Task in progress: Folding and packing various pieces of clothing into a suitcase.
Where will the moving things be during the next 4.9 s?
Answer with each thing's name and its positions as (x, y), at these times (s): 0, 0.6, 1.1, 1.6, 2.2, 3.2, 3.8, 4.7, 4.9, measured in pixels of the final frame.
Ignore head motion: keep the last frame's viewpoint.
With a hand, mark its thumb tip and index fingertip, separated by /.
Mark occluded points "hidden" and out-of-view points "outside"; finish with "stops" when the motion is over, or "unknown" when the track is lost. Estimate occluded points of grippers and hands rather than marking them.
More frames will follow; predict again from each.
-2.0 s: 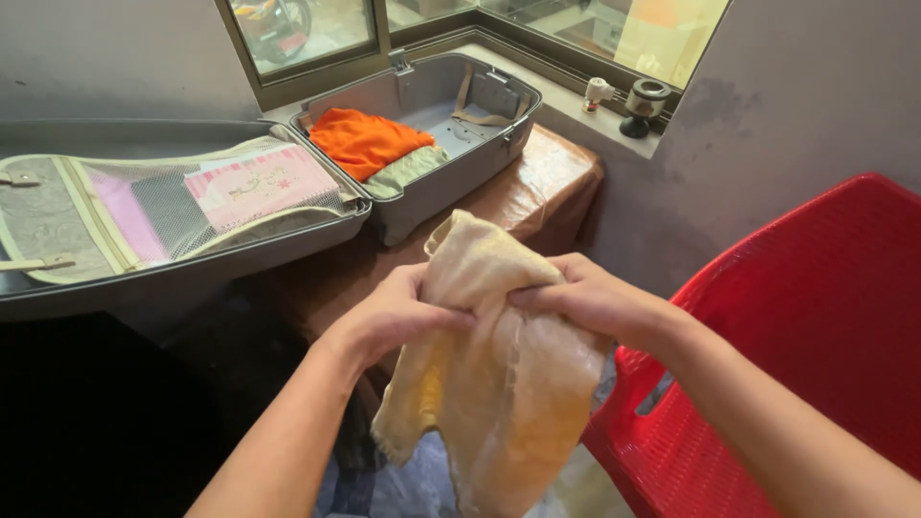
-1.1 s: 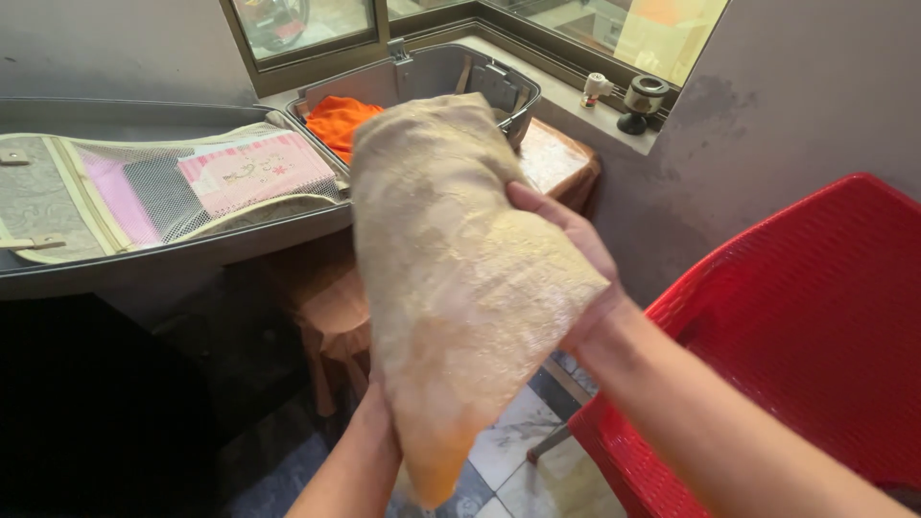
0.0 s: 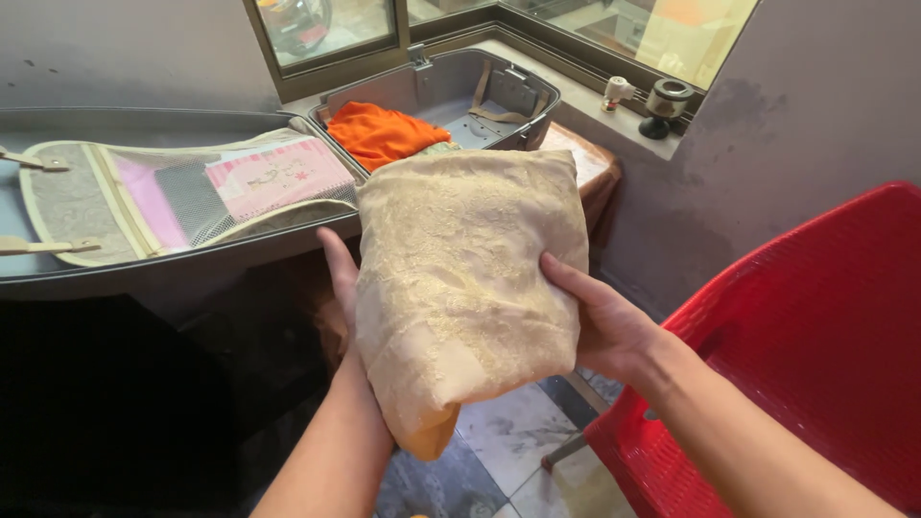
cream patterned garment: (468, 281) (390, 147) (386, 43) (405, 24) (383, 61) (369, 105) (362, 100) (363, 108) (369, 120)
left hand: (317, 227)/(441, 197) (270, 107)/(395, 102) (376, 102)/(391, 117) (406, 104)/(382, 88) (391, 155)/(350, 133) (375, 198)/(372, 155) (393, 192)/(369, 150) (404, 181)/(374, 154) (406, 197)/(378, 166)
right hand: (547, 254)/(509, 263) (486, 166)/(461, 182) (458, 103)/(453, 104) (464, 84)/(463, 83) (426, 119)/(431, 114) (427, 183)/(403, 143) (409, 179)/(378, 139) (405, 186)/(383, 157) (411, 193)/(388, 168)

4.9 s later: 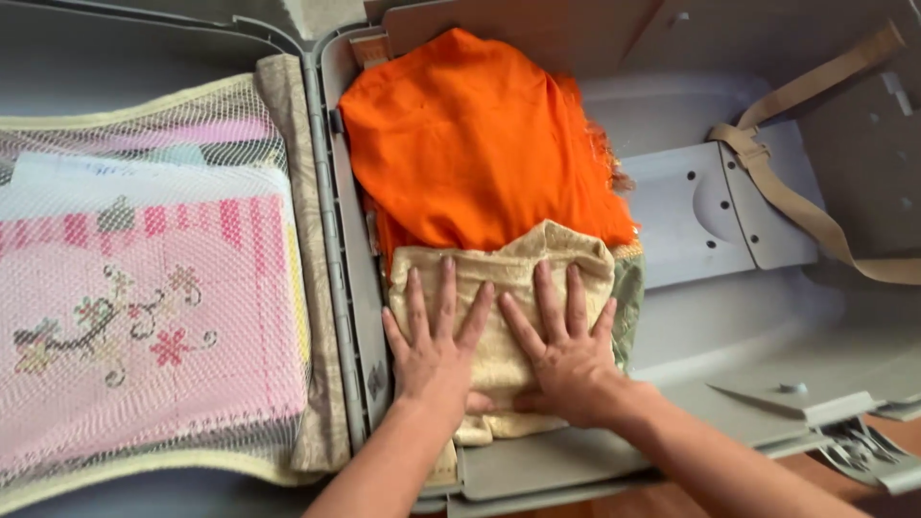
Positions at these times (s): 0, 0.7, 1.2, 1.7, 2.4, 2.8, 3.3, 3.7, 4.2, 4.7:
cream patterned garment: (499, 331) (525, 340) outside outside outside outside outside outside hidden hidden
left hand: (494, 412)/(485, 281) (495, 430)/(493, 285) (504, 476)/(500, 327) (556, 454)/(520, 270) outside/(798, 229) unknown
right hand: (510, 408)/(504, 295) (520, 414)/(517, 296) (618, 455)/(630, 343) outside/(893, 461) outside unknown

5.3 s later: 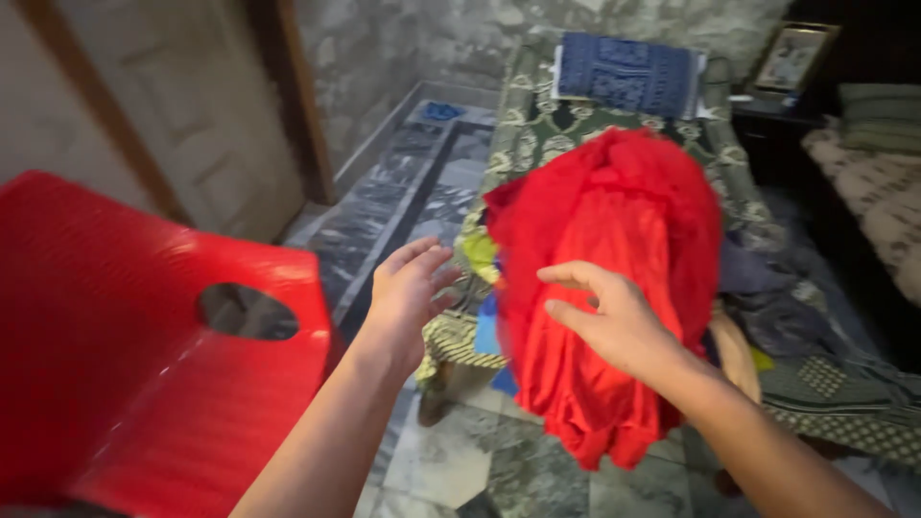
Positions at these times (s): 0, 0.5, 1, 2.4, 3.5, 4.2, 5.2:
yellow-orange trousers: (734, 357) (734, 357) (734, 357) (734, 357) (785, 360) (770, 302) (847, 302)
left hand: (441, 252)/(439, 241) (610, 208)/(602, 200) (671, 169)/(669, 166) (721, 208)/(716, 210) (753, 282)/(735, 280) (737, 264)/(715, 263) (827, 258)/(802, 279)
right hand: (548, 308)/(542, 277) (722, 276)/(717, 248) (773, 237)/(771, 215) (792, 250)/(789, 240) (778, 348)/(772, 343) (788, 285)/(781, 295) (879, 285)/(863, 292)

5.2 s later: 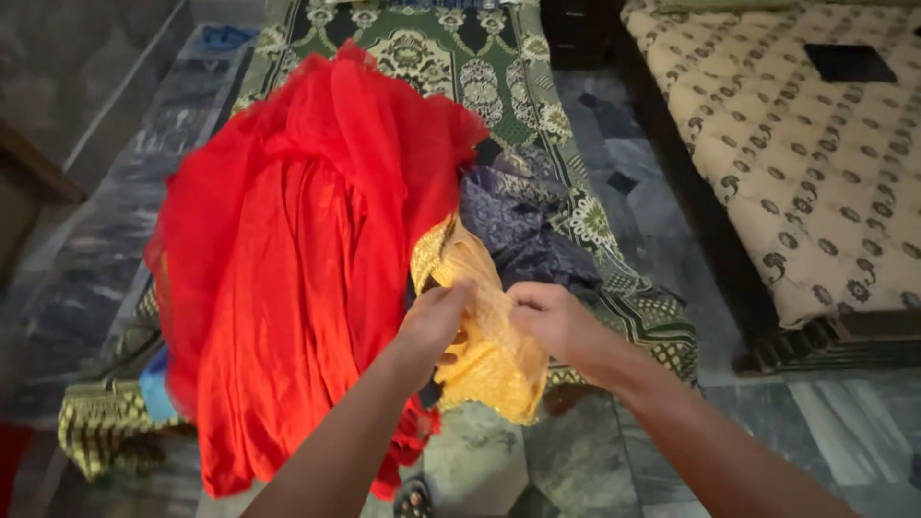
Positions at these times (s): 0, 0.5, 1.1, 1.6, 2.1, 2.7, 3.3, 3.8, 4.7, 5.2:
yellow-orange trousers: (486, 338) (512, 347) (520, 349) (578, 387) (593, 381) (536, 398) (539, 394) (572, 391) (346, 465) outside
left hand: (469, 283)/(467, 297) (495, 287)/(484, 318) (527, 330)/(545, 310) (578, 313)/(577, 339) (513, 346)/(501, 321) (487, 279)/(514, 277) (462, 323)/(462, 278) (526, 347)/(528, 353) outside outside
right hand: (511, 313)/(501, 323) (536, 332)/(526, 338) (555, 293)/(545, 299) (582, 296)/(564, 299) (597, 281)/(572, 293) (527, 389)/(512, 288) (569, 296)/(545, 290) (604, 271)/(570, 277) (340, 332)/(329, 317) outside

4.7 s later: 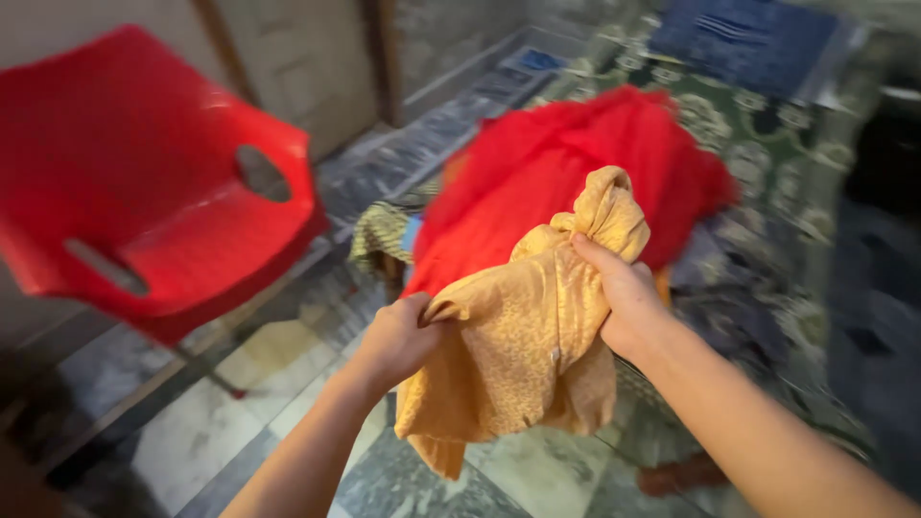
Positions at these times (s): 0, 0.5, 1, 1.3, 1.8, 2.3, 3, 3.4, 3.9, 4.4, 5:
yellow-orange trousers: (518, 331) (285, 303) (74, 295) (3, 281) outside outside outside outside outside outside outside
left hand: (448, 324)/(436, 322) (177, 314)/(195, 301) outside outside outside outside outside outside outside outside outside
right hand: (577, 239)/(573, 232) (325, 192)/(328, 193) (65, 191)/(93, 186) (3, 166)/(28, 168) outside outside outside outside outside outside outside

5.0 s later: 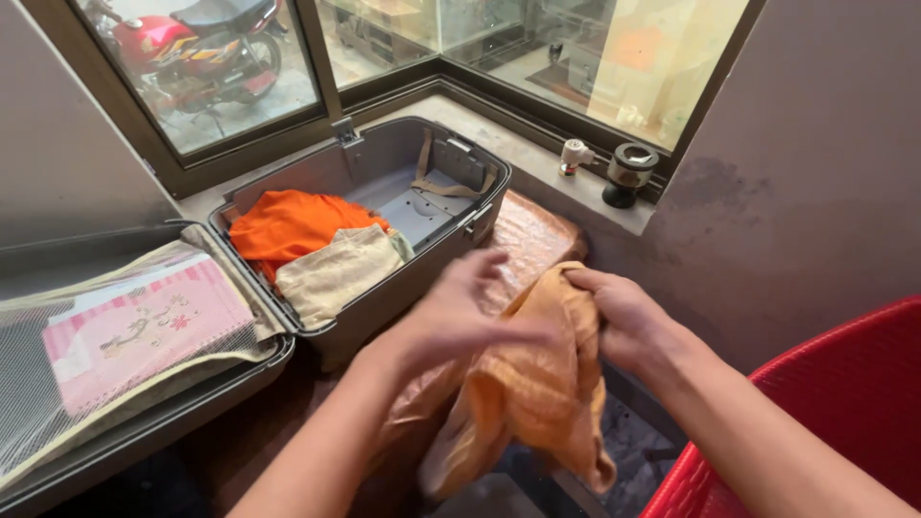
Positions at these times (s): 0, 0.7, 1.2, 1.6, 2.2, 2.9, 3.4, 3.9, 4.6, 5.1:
yellow-orange trousers: (532, 374) (502, 342) (487, 333) (484, 363) (504, 354) (471, 339) (466, 347) (480, 341) (487, 349) (489, 353)
left hand: (541, 333)/(497, 250) (488, 255)/(498, 246) (467, 212)/(485, 221) (489, 314)/(408, 216) (467, 293)/(447, 306) (420, 245)/(426, 272) (401, 237)/(402, 245) (397, 248)/(405, 228) (400, 251)/(406, 231) (495, 307)/(441, 279)
right hand: (563, 267)/(540, 274) (558, 290)/(556, 270) (522, 367)/(542, 338) (575, 275)/(560, 277) (579, 273)/(588, 242) (578, 309)/(563, 302) (568, 279)/(575, 274) (554, 279)/(569, 276) (560, 283)/(564, 258) (563, 251)/(565, 236)

